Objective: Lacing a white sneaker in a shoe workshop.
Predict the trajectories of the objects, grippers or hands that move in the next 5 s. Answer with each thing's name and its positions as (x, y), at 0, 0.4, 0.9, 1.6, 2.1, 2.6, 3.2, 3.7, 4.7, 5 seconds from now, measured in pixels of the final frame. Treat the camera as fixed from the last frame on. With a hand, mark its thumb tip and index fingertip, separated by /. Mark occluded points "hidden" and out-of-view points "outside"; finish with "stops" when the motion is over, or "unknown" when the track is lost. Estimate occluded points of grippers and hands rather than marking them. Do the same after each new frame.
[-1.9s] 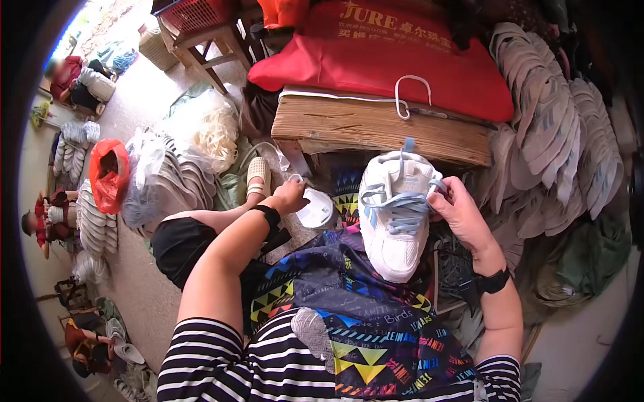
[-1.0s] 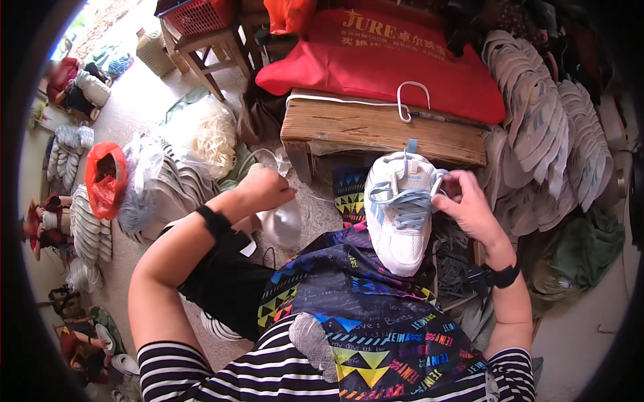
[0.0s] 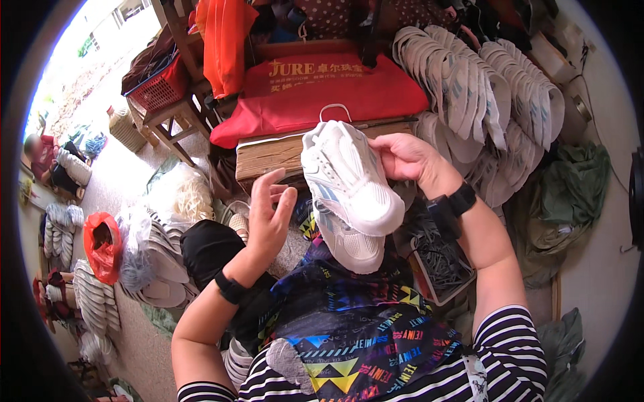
white sneaker upper: (350, 176) (359, 195) (358, 207) (357, 212) (347, 209) (346, 210) (373, 192) (373, 192) (354, 204) (353, 209)
light blue shoelace: hidden hidden hidden hidden hidden (420, 238) (402, 209) (373, 235) (363, 213) (379, 208)
left hand: (292, 193)/(281, 172) (351, 176)/(312, 142) (355, 183)/(330, 147) (345, 182)/(332, 160) (333, 179)/(322, 158) (330, 182)/(318, 159) (408, 231)/(410, 189) (360, 240)/(363, 247) (351, 231)/(352, 212) (347, 226)/(347, 205)
right hand: (368, 139)/(352, 142) (382, 166)/(376, 174) (363, 150)/(359, 143) (384, 169)/(373, 171) (438, 257)/(436, 259) (418, 240)/(423, 241) (414, 217)/(407, 217) (407, 217)/(401, 198) (370, 211)/(375, 205) (371, 210)/(376, 205)

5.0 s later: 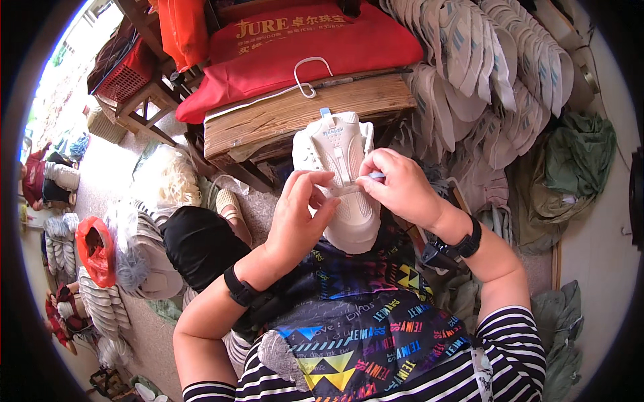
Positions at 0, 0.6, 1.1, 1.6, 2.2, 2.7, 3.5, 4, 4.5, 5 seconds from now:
light blue shoelace: (370, 178) (343, 183) (340, 184) (336, 187) (339, 184) (347, 185) (348, 188) (345, 188) (341, 190) (349, 184)
left hand: (334, 200)/(331, 177) (281, 216)/(286, 210) (103, 259)/(102, 255) (102, 266)/(102, 259) (235, 179)/(243, 169) (327, 195)/(326, 203) (322, 195)/(328, 169) (320, 197)/(322, 185) (322, 184)/(318, 185) (337, 165)/(334, 166)
right hand: (360, 181)/(366, 174) (376, 187)/(381, 178) (436, 184)/(434, 185) (500, 222)/(500, 223) (409, 162)/(403, 157) (371, 181)/(371, 191) (370, 179)/(368, 194) (366, 183)/(377, 195) (363, 189)/(371, 189) (372, 187)/(366, 165)

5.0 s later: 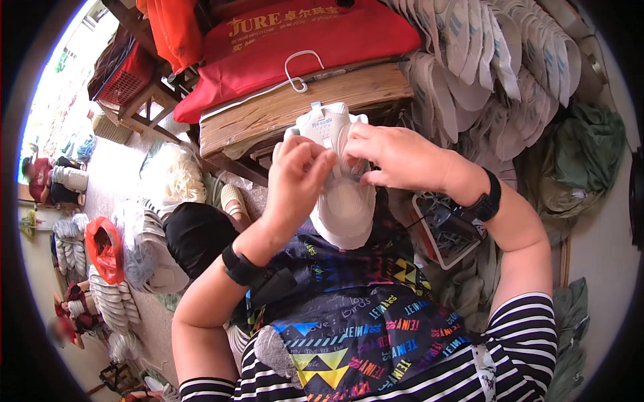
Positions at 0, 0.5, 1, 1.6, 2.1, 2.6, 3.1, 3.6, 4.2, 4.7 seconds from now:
white sneaker upper: (337, 176) (340, 179) (337, 178) (334, 181) (319, 181) (319, 181) (329, 179) stops
light blue shoelace: (342, 179) (348, 174) (339, 172) (332, 165) (306, 184) (398, 139) (309, 165) (308, 169) (308, 171) (311, 175)
left hand: (329, 160)/(326, 161) (340, 172)/(338, 168) (331, 151)/(331, 149) (327, 156)/(325, 157) (290, 148)/(299, 145) (353, 223)/(372, 223) (262, 149)/(283, 164) (291, 178)/(296, 185) (300, 196)/(294, 202) (307, 202)/(306, 202)
right hand: (366, 182)/(359, 159) (356, 174)/(356, 160) (344, 156)/(348, 156) (337, 163)/(335, 153) (330, 172)/(320, 169) unknown

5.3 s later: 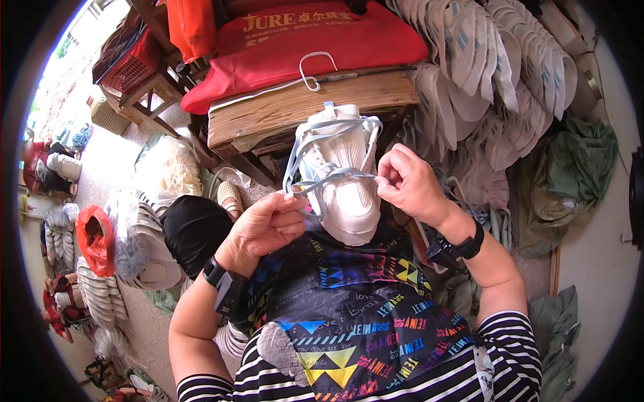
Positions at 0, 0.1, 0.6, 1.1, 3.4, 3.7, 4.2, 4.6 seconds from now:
light blue shoelace: (322, 173) (323, 173) (315, 154) (329, 102) (318, 98) (314, 99) (306, 104) (310, 79)
left hand: (289, 196)/(290, 196) (289, 196)/(290, 195) (235, 88)/(229, 116) outside outside/(314, 4) outside/(310, 11) outside/(301, 13) unknown
right hand: (382, 182)/(387, 176) (384, 179)/(389, 173) (361, 233)/(355, 212) (362, 215)/(358, 199) (337, 195)/(339, 187) (343, 184)/(349, 173) (341, 207)/(346, 196) (342, 184)/(346, 176)

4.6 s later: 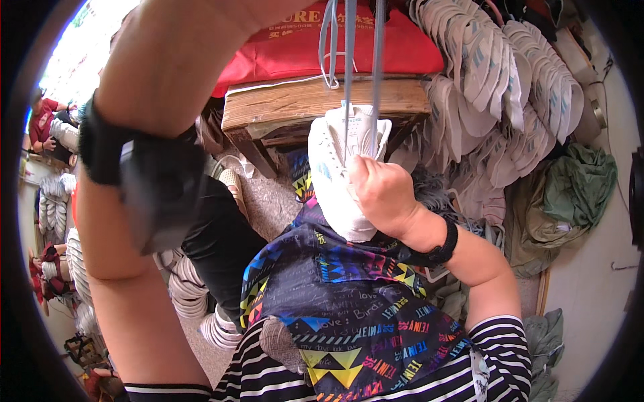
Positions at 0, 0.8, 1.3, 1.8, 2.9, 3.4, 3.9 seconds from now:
light blue shoelace: (350, 70) (355, 112) (333, 137) (336, 142) (329, 141) (341, 114) (359, 81)
left hand: outside (344, 36)/(341, 73) (337, 181)/(338, 171) (342, 183)/(335, 179) (339, 182)/(329, 177) (282, 44)/(296, 86) unknown
right hand: (351, 180)/(357, 173) (373, 176)/(375, 166) (369, 173)/(374, 166) (386, 182)/(387, 176) (363, 155)/(362, 143) (365, 222)/(362, 206) (368, 217)/(363, 201)

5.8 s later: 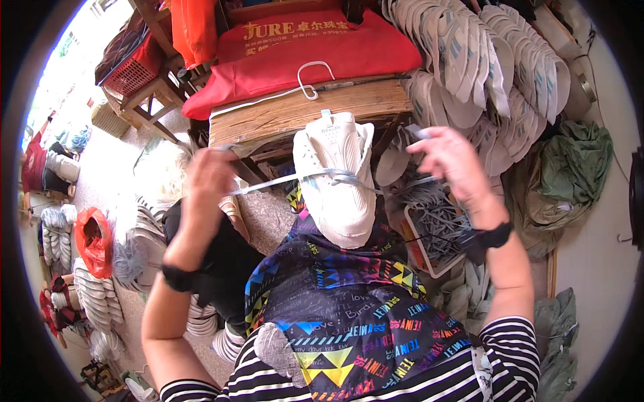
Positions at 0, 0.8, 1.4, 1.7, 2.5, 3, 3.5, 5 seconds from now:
light blue shoelace: (327, 173) (339, 180) (341, 182) (340, 180) (347, 174) (325, 160) (343, 166) (333, 167)
left hand: (221, 157)/(227, 153) (315, 184)/(317, 192) (315, 185)/(318, 171) (310, 184)/(317, 167) (344, 163)/(340, 171) outside/(325, 5) (135, 134)/(141, 127) (307, 174)/(301, 159)
right hand: (428, 142)/(423, 133) (367, 172)/(376, 172) (372, 169)/(367, 159) (368, 167)/(361, 160) (349, 149)/(355, 156) (330, 116)/(315, 119) (556, 59)/(548, 57) (372, 144)/(371, 133)

